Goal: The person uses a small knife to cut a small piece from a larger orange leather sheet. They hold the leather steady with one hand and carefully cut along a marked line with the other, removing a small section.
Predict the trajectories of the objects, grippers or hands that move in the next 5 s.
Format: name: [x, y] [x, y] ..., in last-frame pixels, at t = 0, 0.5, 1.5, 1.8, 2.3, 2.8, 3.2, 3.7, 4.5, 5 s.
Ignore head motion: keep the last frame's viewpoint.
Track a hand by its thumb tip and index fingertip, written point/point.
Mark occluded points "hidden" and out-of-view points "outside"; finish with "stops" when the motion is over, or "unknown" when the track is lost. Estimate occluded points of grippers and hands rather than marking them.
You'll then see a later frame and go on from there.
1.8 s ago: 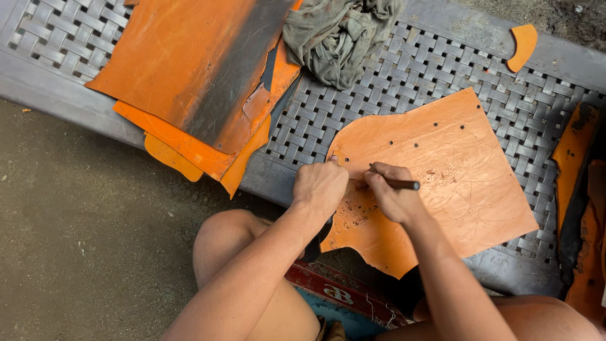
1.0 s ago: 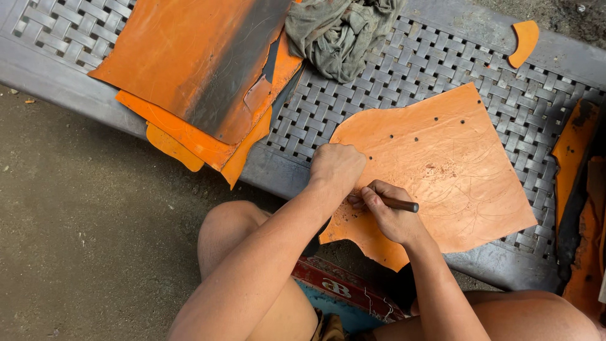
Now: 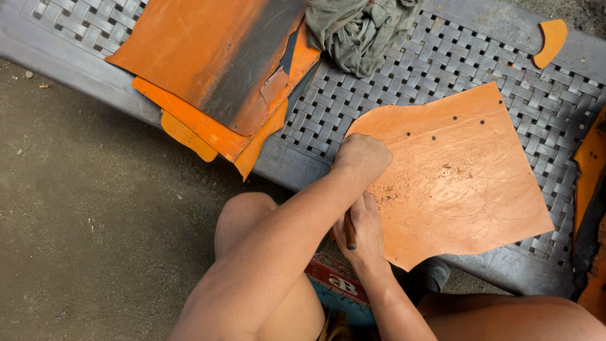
wooden-handled awl-like knife: [349, 227] [481, 225] [320, 123] [363, 88] [399, 101] [409, 111] [416, 134] [591, 253] [430, 275] [408, 266]
small curved leather template: hidden [344, 157] [348, 166] [349, 165] [354, 154] [355, 152] [355, 149] [350, 158] [338, 170] [334, 172]
left hand: [367, 162]/[368, 163] [363, 170]/[362, 165] [363, 171]/[358, 155] [360, 169]/[356, 150] [363, 180]/[362, 185] [357, 172]/[349, 144] [355, 173]/[350, 144] [355, 188]/[349, 163] [338, 192]/[315, 169] [329, 184]/[319, 182]
right hand: [337, 206]/[344, 190] [460, 168]/[451, 172] [313, 141]/[326, 143] [343, 108]/[355, 118] [371, 101]/[371, 118] [378, 109]/[376, 123] [388, 124]/[382, 138] outside/[559, 213] [412, 271]/[427, 261] [390, 263]/[408, 264]

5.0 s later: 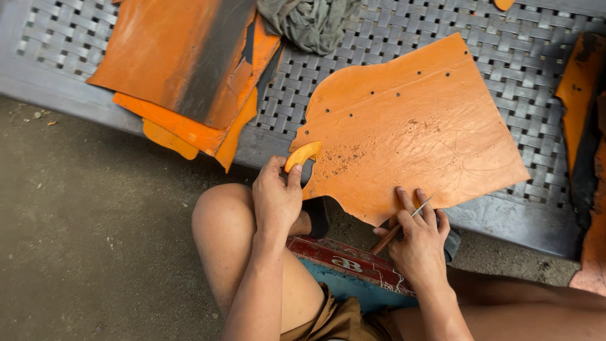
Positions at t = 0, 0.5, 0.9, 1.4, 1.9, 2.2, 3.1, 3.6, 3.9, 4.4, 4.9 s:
wooden-handled awl-like knife: [396, 230] [390, 231] [390, 231] [390, 231] [390, 230] [390, 229] [389, 227] [388, 227] [389, 226] [356, 210] [356, 215]
small curved leather template: [302, 153] [319, 161] [317, 168] [318, 187] [329, 172] [329, 166] [333, 177] [337, 179] [320, 173] [329, 168] [329, 170]
left hand: [299, 165]/[291, 166] [315, 179]/[313, 172] [319, 182]/[309, 189] [312, 168]/[317, 158] [326, 166]/[314, 145] [337, 187]/[314, 174] [309, 179]/[330, 154] [311, 167]/[331, 152] [297, 176]/[317, 157] [325, 181]/[315, 156] [322, 181]/[316, 157]
right hand: [378, 231]/[395, 229] [370, 231]/[389, 227] [369, 232]/[389, 230] [371, 233]/[388, 229] [369, 232]/[388, 227] [370, 231]/[389, 228] [369, 231]/[387, 226] [371, 232]/[386, 225] [372, 230]/[387, 224] [341, 208]/[347, 202] [340, 213]/[340, 188]

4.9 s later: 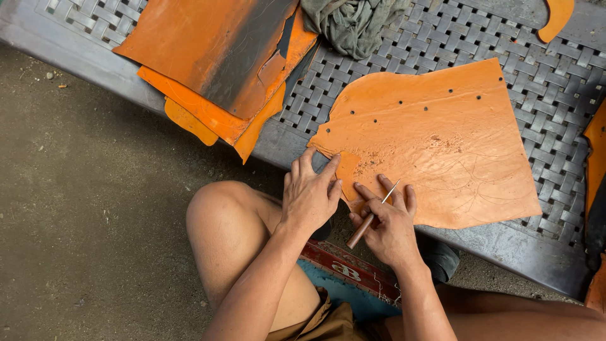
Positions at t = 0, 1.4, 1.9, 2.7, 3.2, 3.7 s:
wooden-handled awl-like knife: [368, 221] [369, 218] [375, 217] [374, 216] [440, 206] [393, 193]
left hand: [339, 183]/[336, 157] [338, 183]/[332, 160] [336, 184]/[330, 160] [346, 187]/[337, 164] [335, 180]/[335, 171] [339, 186]/[332, 192]
right hand: [352, 217]/[356, 192] [352, 214]/[355, 192] [359, 210]/[372, 217] [357, 209]/[372, 217] [440, 185]/[409, 178] [377, 171]/[373, 174]

